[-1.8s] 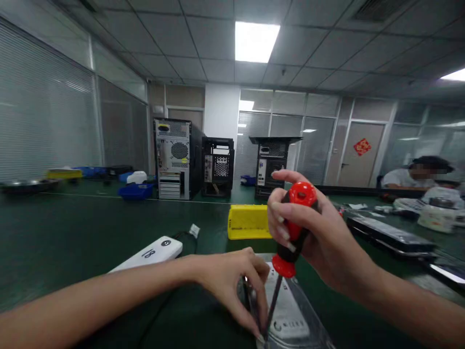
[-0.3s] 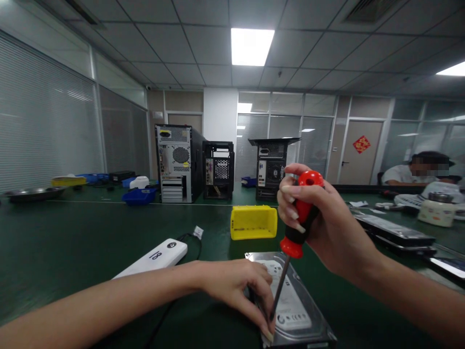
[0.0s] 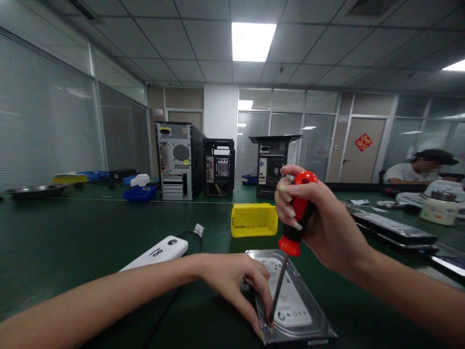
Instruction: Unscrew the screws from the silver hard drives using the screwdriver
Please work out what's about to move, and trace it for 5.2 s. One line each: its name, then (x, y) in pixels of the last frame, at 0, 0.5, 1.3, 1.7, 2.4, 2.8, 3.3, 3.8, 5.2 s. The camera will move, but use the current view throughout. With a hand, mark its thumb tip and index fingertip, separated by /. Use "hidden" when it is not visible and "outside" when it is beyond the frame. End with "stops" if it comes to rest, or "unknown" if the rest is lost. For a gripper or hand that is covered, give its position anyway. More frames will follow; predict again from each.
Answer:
red and black screwdriver: (292, 234) (285, 237) (284, 239) (287, 241) (284, 242) (285, 243) (287, 244) (284, 247) (287, 240)
left hand: (262, 341)/(269, 329) (260, 341)/(271, 328) (262, 338)/(269, 326) (261, 336)/(270, 327) (265, 325)/(270, 325) (263, 325)/(270, 326) (264, 326)/(271, 330) (256, 321)/(272, 336) (260, 307)/(275, 320)
right hand: (286, 188)/(284, 174) (277, 194)/(275, 181) (278, 197)/(276, 182) (279, 195)/(278, 183) (275, 198)/(276, 185) (276, 199)/(279, 184) (276, 198)/(280, 185) (276, 200)/(280, 188) (282, 194)/(283, 182)

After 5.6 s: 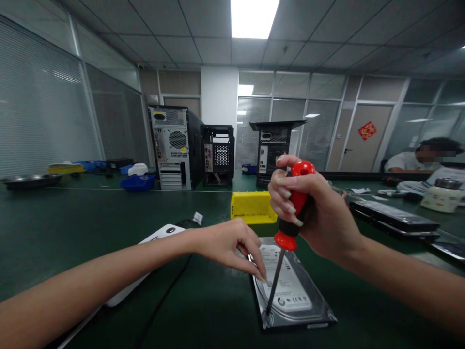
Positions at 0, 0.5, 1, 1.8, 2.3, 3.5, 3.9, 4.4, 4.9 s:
red and black screwdriver: (288, 229) (289, 227) (290, 229) (293, 236) (294, 242) (296, 237) (296, 235) stops
left hand: (259, 281)/(271, 286) (259, 280)/(270, 281) (255, 289)/(264, 293) (263, 311)/(270, 309) (261, 314)/(271, 317) (256, 308)/(272, 319) stops
right hand: (280, 182)/(280, 166) (283, 181)/(283, 166) (286, 182)/(286, 164) (291, 186)/(294, 172) (299, 193)/(298, 173) (303, 188)/(304, 169) (306, 186)/(302, 167) (306, 190)/(303, 175) (305, 188)/(297, 171)

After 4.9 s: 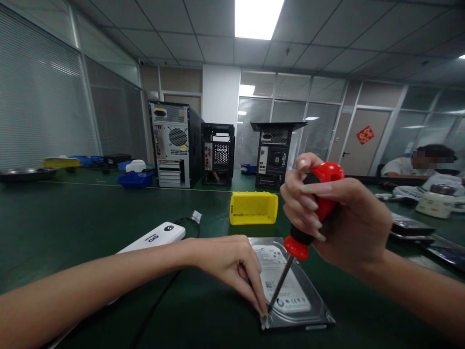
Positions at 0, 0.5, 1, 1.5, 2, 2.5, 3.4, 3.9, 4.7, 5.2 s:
red and black screwdriver: (301, 236) (301, 234) (297, 232) (297, 234) (290, 235) (288, 234) (288, 233) (287, 234) (299, 240) (298, 241)
left hand: (257, 311)/(272, 319) (257, 311)/(273, 322) (256, 308)/(270, 318) (263, 301)/(275, 304) (281, 309)/(296, 297) (280, 298)/(290, 294) (275, 300)/(287, 301) (264, 316)/(271, 312) (264, 312)/(274, 312) (266, 319)/(278, 313)
right hand: (314, 189)/(306, 171) (314, 187)/(311, 175) (299, 181)/(298, 170) (300, 165)/(306, 182) (285, 168)/(288, 186) (307, 159)/(277, 167) (307, 158)/(277, 167) (314, 155)/(278, 173) (313, 171)/(295, 180) (329, 168)/(294, 176)

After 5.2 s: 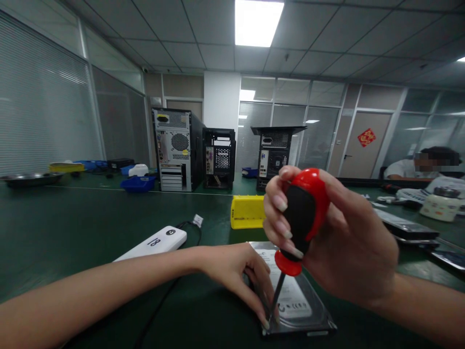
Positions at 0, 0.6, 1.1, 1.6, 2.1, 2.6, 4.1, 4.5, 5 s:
red and black screwdriver: (293, 246) (287, 240) (285, 240) (283, 235) (279, 233) (276, 239) (285, 238) (279, 237) (288, 242)
left hand: (266, 325)/(279, 318) (271, 331)/(275, 327) (267, 322)/(275, 319) (273, 318)/(279, 322) (275, 323)/(278, 318) (272, 325)/(273, 313) stops
right hand: (321, 176)/(289, 184) (320, 157)/(281, 177) (306, 165)/(275, 183) (289, 167)/(275, 199) (294, 162)/(267, 177) (290, 170)/(263, 178) (276, 190)/(281, 179) (278, 180)/(266, 174) (289, 182)/(278, 181)

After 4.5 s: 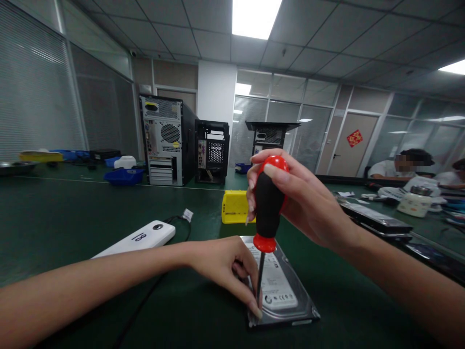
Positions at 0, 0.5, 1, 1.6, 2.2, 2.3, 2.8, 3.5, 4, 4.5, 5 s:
red and black screwdriver: (267, 230) (276, 235) (271, 230) (274, 222) (273, 223) (274, 224) (275, 223) (273, 227) hidden (285, 207) (342, 145)
left hand: (257, 315)/(266, 311) (257, 318)/(264, 311) (265, 314)/(272, 310) (264, 313)/(268, 305) (262, 298)/(270, 300) (262, 301)/(268, 301) (259, 305)/(265, 299) (258, 318)/(267, 315) (251, 339)/(266, 314) (259, 337)/(267, 319) (261, 329)/(262, 316)
right hand: (268, 171)/(257, 164) (279, 172)/(269, 172) (286, 159)/(267, 170) (276, 165)/(265, 171) (265, 172)/(263, 177) (266, 170)/(263, 180) (267, 171)/(263, 169) (285, 168)/(268, 150) (269, 186)/(260, 171) (305, 138)/(281, 123) (369, 93)/(353, 94)

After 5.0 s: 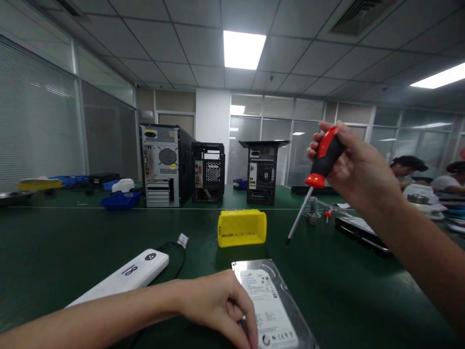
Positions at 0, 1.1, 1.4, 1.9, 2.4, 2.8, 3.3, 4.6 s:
red and black screwdriver: (319, 173) (305, 182) (330, 224) (318, 253) (300, 274) stops
left hand: outside (254, 292)/(249, 282) (230, 219)/(219, 225) (220, 218)/(218, 216) (220, 227)/(219, 221) stops
right hand: (337, 125)/(325, 125) (315, 143)/(306, 139) (282, 214)/(280, 214) (287, 240)/(287, 236) (272, 242)/(271, 237) (232, 233)/(233, 227) (233, 237)/(233, 231) (233, 237)/(232, 231)

